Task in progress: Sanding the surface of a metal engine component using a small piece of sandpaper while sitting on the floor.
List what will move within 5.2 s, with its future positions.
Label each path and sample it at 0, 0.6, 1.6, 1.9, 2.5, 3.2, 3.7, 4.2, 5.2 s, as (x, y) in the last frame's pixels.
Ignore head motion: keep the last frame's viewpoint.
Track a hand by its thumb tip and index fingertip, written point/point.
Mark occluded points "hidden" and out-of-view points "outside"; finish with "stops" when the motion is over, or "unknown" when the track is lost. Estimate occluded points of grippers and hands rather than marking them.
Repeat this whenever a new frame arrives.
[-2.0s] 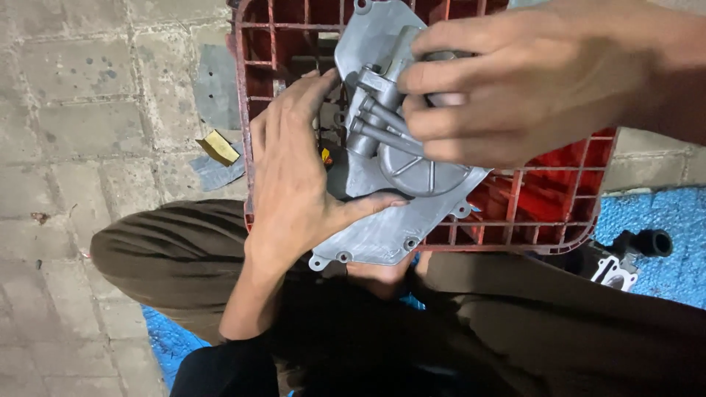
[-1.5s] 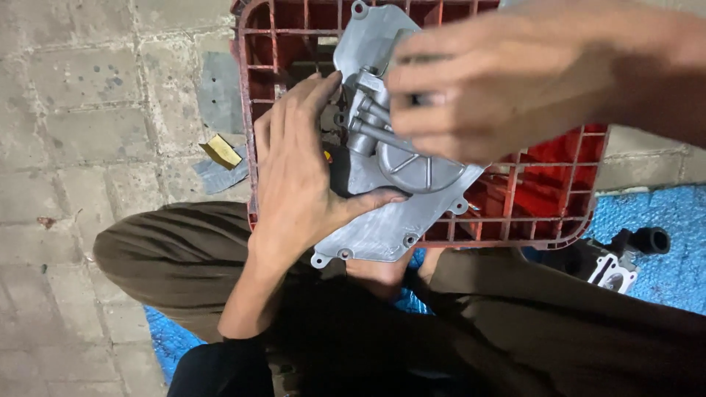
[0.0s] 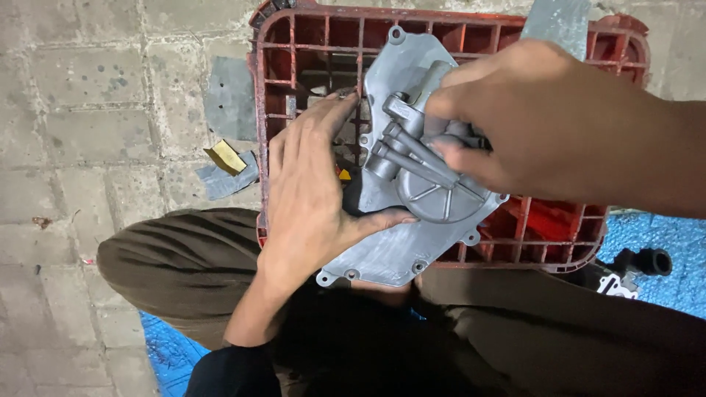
small folded dark grey sandpaper: (443, 128) (448, 123) (445, 131) (445, 128) (441, 129) (434, 108) (442, 119) (453, 106) (429, 108)
right hand: (462, 146)/(446, 128) (458, 147)/(446, 135) (453, 151)/(466, 156) (457, 141)/(455, 143) (453, 142)/(444, 140) (456, 128)/(447, 118) (462, 135)/(448, 121) (468, 116)/(453, 107) (450, 115)/(426, 111)

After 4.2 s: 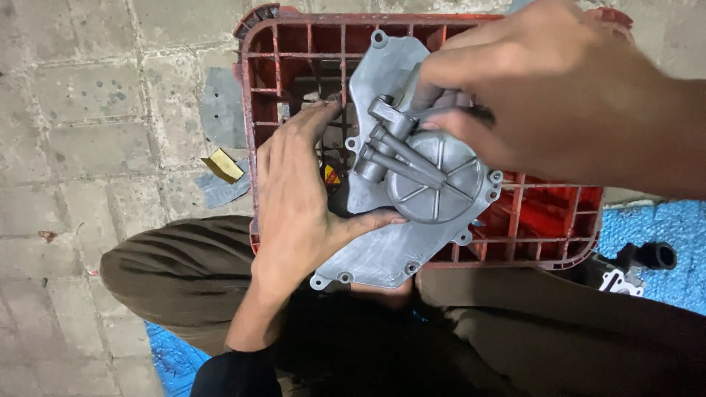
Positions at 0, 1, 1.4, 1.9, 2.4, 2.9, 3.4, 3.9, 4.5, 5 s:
small folded dark grey sandpaper: (439, 108) (415, 111) (409, 123) (425, 121) (417, 98) (413, 115) (417, 111) (435, 110) (400, 108) (420, 114)
right hand: (454, 118)/(439, 110) (436, 118)/(411, 115) (446, 125)/(403, 110) (453, 125)/(436, 124) (435, 112)/(417, 107) (441, 119)/(405, 110) (446, 119)/(405, 99) (465, 125)/(466, 129) (417, 110)/(403, 105) (438, 127)/(418, 107)

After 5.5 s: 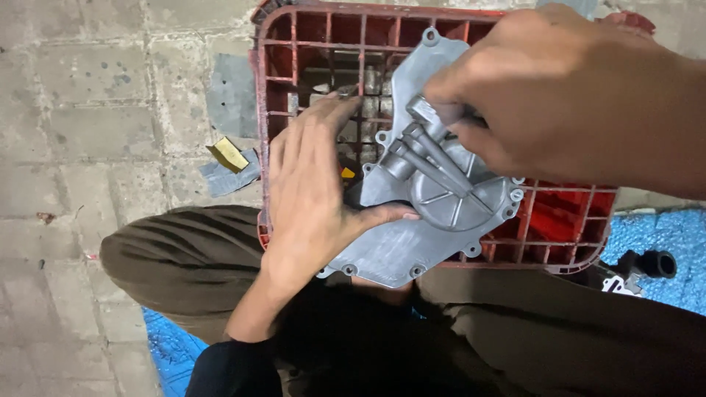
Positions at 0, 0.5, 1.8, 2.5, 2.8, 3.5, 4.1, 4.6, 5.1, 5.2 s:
grey metal engine cover: (419, 179) (421, 177) (422, 176) (414, 173) (414, 169) (408, 168) (412, 169) (408, 165) (411, 172) (407, 171)
small folded dark grey sandpaper: (452, 112) (427, 111) (417, 98) (466, 49) (466, 41) (457, 50) (468, 55) (468, 52) (474, 33) (471, 24)
left hand: (427, 223)/(353, 102) (427, 221)/(351, 99) (428, 220)/(358, 105) (317, 348)/(377, 303) outside outside (653, 344)/(662, 390) (365, 362)/outside (379, 168)/(371, 156) (391, 181)/(382, 142)
right hand: (475, 116)/(445, 93) (469, 113)/(444, 107) (446, 117)/(433, 110) (474, 36)/(464, 24) (478, 34)/(483, 39) (461, 38)/(470, 49) (473, 41)/(482, 55) (464, 42)/(469, 72) (478, 35)/(483, 19) (483, 35)/(472, 25)

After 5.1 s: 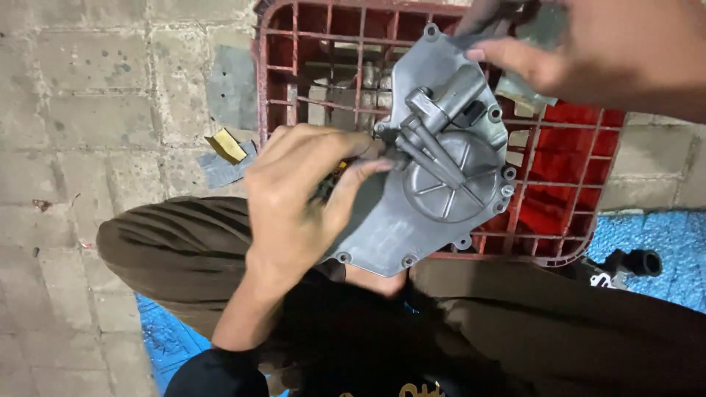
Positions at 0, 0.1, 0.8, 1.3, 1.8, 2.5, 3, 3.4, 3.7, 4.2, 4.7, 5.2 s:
small folded dark grey sandpaper: (474, 40) (471, 31) (476, 67) (497, 66) (482, 84) (469, 86) (467, 85) (465, 91) (474, 60) (474, 73) (470, 75) (468, 97)
left hand: (385, 162)/(378, 150) (395, 174)/(387, 138) (425, 211)/(384, 112) (427, 210)/(383, 111) (425, 207)/(383, 109) (427, 208)/(385, 109) (427, 209)/(384, 111) (427, 210)/(385, 112) (428, 209)/(387, 114) (430, 207)/(387, 110) (433, 213)/(394, 112) (430, 208)/(395, 113)
right hand: (478, 41)/(483, 26) (482, 42)/(473, 31) (505, 65)/(472, 52) (483, 69)/(475, 70) (485, 97)/(467, 93) (474, 119)/(459, 114) (479, 118)/(471, 113) (478, 81)/(463, 72) (494, 69)/(476, 66) (497, 85)/(464, 76) (494, 81)/(469, 76) (486, 104)/(463, 103)

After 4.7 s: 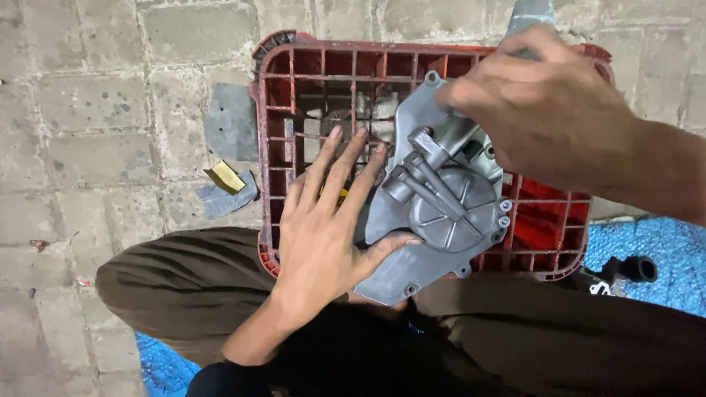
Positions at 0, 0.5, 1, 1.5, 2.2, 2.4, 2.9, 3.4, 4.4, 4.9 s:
small folded dark grey sandpaper: (452, 108) (452, 129) (462, 126) (468, 119) (460, 139) (463, 139) (469, 143) (492, 106) (497, 66) (425, 123)
left hand: (425, 240)/(383, 147) (423, 235)/(383, 147) (424, 236)/(383, 147) (424, 236)/(384, 148) (426, 233)/(386, 147) (426, 233)/(385, 147) (427, 239)/(389, 171) (423, 238)/(378, 193) (401, 252)/(377, 185) (391, 228)/(366, 172)
right hand: (475, 112)/(451, 109) (469, 135)/(447, 134) (475, 136)/(447, 137) (491, 120)/(450, 127) (495, 148)/(457, 157) (498, 154)/(452, 152) (512, 166)/(463, 159) (510, 92)/(501, 97) (505, 74)/(498, 46) (435, 123)/(411, 112)

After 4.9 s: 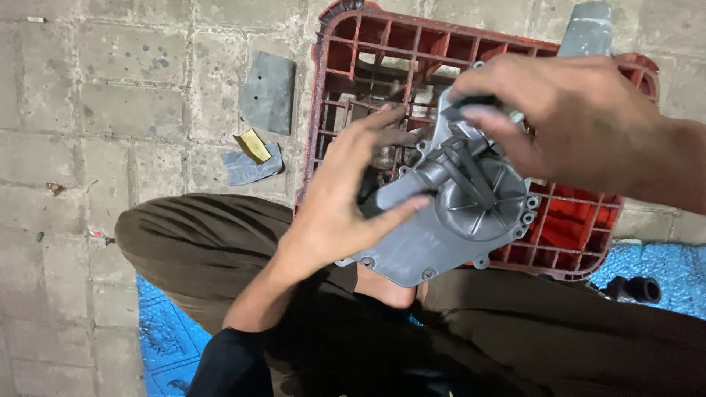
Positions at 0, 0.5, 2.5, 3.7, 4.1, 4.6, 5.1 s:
grey metal engine cover: (440, 187) (433, 197) hidden (434, 102) (436, 101) (436, 123) (438, 135)
small folded dark grey sandpaper: (472, 107) (441, 93) (540, 139) (498, 115) (489, 123) (495, 137) (522, 147)
left hand: (424, 207)/(407, 148) (367, 307)/(363, 307) unknown
right hand: (482, 109)/(460, 94) (456, 128)/(439, 105) (523, 151)/(535, 138) (482, 138)/(486, 134) (493, 136)/(484, 131) (502, 140)/(500, 138) (513, 150)/(523, 140)

